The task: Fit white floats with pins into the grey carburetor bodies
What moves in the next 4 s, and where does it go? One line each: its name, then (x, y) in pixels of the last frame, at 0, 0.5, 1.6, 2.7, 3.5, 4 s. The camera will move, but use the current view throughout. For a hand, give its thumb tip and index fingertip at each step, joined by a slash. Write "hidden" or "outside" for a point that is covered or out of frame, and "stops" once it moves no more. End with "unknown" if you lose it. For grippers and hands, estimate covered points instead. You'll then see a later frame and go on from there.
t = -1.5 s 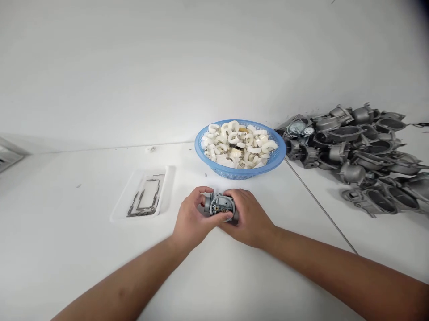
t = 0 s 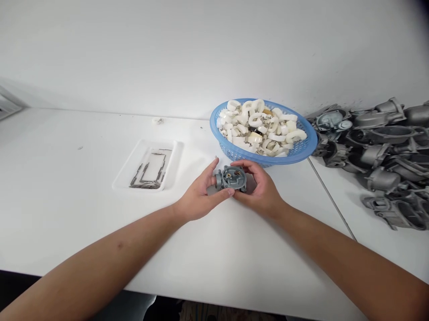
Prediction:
grey carburetor body: (233, 178) (232, 179) (228, 179) (224, 179) (224, 180) (231, 197)
white horseshoe-shaped float: hidden hidden hidden hidden (275, 138) (257, 182)
left hand: (230, 190)/(215, 158) (235, 190)/(222, 166) (221, 181)/(218, 169) (232, 193)/(226, 171) (234, 199)/(228, 172) (240, 218)/(238, 183)
right hand: (229, 191)/(234, 166) (229, 190)/(234, 167) (242, 187)/(232, 167) (235, 140)/(217, 128) (252, 144)/(269, 141) (250, 186)/(255, 177)

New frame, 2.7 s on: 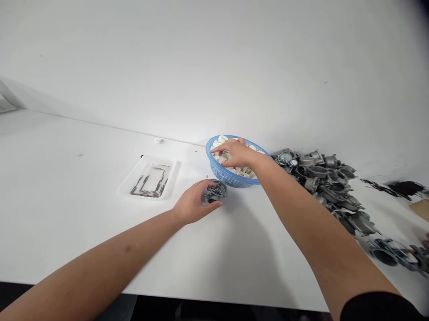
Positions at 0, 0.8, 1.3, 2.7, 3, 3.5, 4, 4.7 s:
grey carburetor body: (214, 192) (216, 191) (219, 203) (217, 202) (217, 204) stops
white horseshoe-shaped float: hidden (250, 164) (239, 190) (225, 199) (225, 200) (220, 200) stops
left hand: (220, 202)/(216, 185) (222, 206)/(217, 186) (226, 220)/(225, 195) (228, 212)/(219, 195) (229, 218)/(222, 200) (224, 212)/(221, 202) (223, 214)/(222, 205) (222, 213)/(218, 198)
right hand: (223, 163)/(211, 153) (236, 166)/(246, 165) (234, 195)/(237, 189) (228, 210)/(225, 194) (228, 211)/(226, 198) (231, 209)/(230, 206) (224, 223)/(227, 208) (222, 220)/(222, 198)

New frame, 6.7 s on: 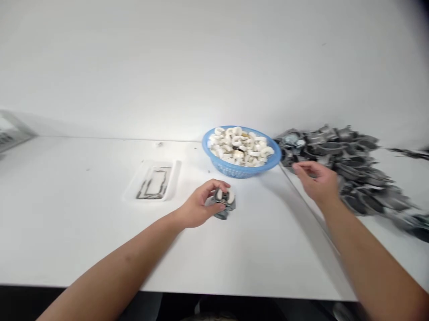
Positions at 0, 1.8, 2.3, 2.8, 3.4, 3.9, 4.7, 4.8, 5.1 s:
left hand: (224, 205)/(224, 194) (153, 178)/(156, 173) (153, 174)/(152, 164) (204, 181)/(208, 173) (233, 206)/(236, 199) (245, 232)/(238, 211) (223, 209)/(226, 189) stops

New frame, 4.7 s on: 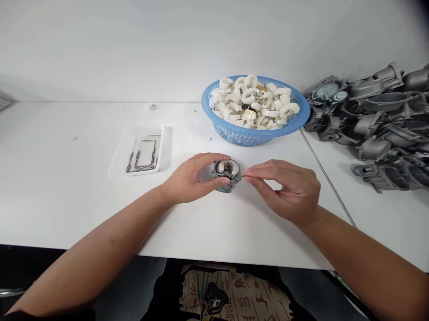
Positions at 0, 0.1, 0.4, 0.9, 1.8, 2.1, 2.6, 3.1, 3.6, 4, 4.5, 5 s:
thin metal pin: (240, 176) (239, 176) (235, 177) (234, 176) (234, 178) (234, 177) (233, 178) (232, 178) (232, 179) (232, 178) (230, 181) (229, 181)
left hand: (226, 182)/(232, 159) (227, 181)/(231, 160) (229, 181)/(231, 161) (230, 181)/(229, 161) (229, 180)/(229, 162) (230, 181)/(229, 162) (230, 181)/(229, 162) (231, 182)/(228, 163) stops
right hand: (248, 178)/(243, 177) (247, 178)/(243, 178) (244, 178)/(242, 179) (241, 178)/(240, 180) (239, 180)/(241, 177) (239, 181)/(244, 175) (239, 182)/(243, 177) (238, 180)/(241, 179) (238, 179)/(242, 179) (239, 179)/(242, 181) (237, 181)/(239, 185) (236, 181)/(237, 181)

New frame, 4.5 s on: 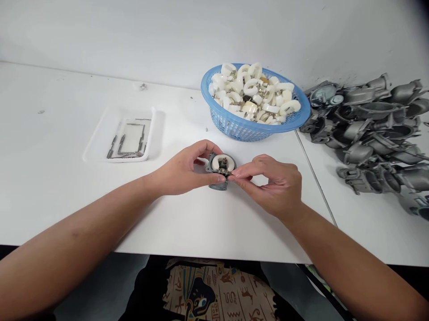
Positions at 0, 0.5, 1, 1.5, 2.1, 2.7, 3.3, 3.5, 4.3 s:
left hand: (225, 179)/(222, 158) (223, 180)/(223, 158) (224, 181)/(223, 159) (224, 179)/(224, 159) (223, 177)/(224, 154) (222, 176)/(223, 150) (224, 175)/(223, 156) (225, 176)/(224, 157) (220, 171)/(224, 157)
right hand: (234, 175)/(237, 180) (233, 176)/(235, 176) (236, 175)/(232, 181) (226, 187)/(237, 155) (220, 193)/(227, 151) (222, 189)/(229, 153) (234, 176)/(230, 172) (233, 178)/(231, 172) (223, 192)/(228, 149)

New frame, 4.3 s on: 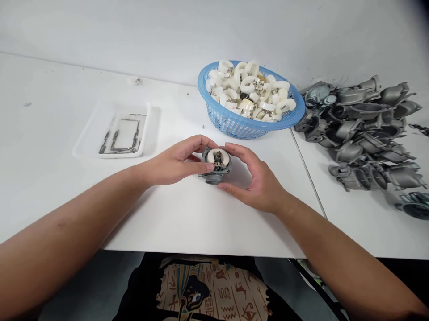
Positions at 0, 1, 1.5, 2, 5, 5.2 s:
grey carburetor body: (217, 166) (223, 175) (224, 175) (225, 175) hidden hidden
white horseshoe-shaped float: (218, 158) (224, 170) (225, 169) (226, 168) hidden hidden
left hand: (216, 167)/(220, 153) (219, 186)/(227, 161) (224, 183)/(220, 156) (223, 181)/(217, 151) unknown
right hand: (219, 188)/(224, 146) (220, 199)/(228, 149) (223, 201)/(227, 150) (224, 205)/(230, 150) unknown

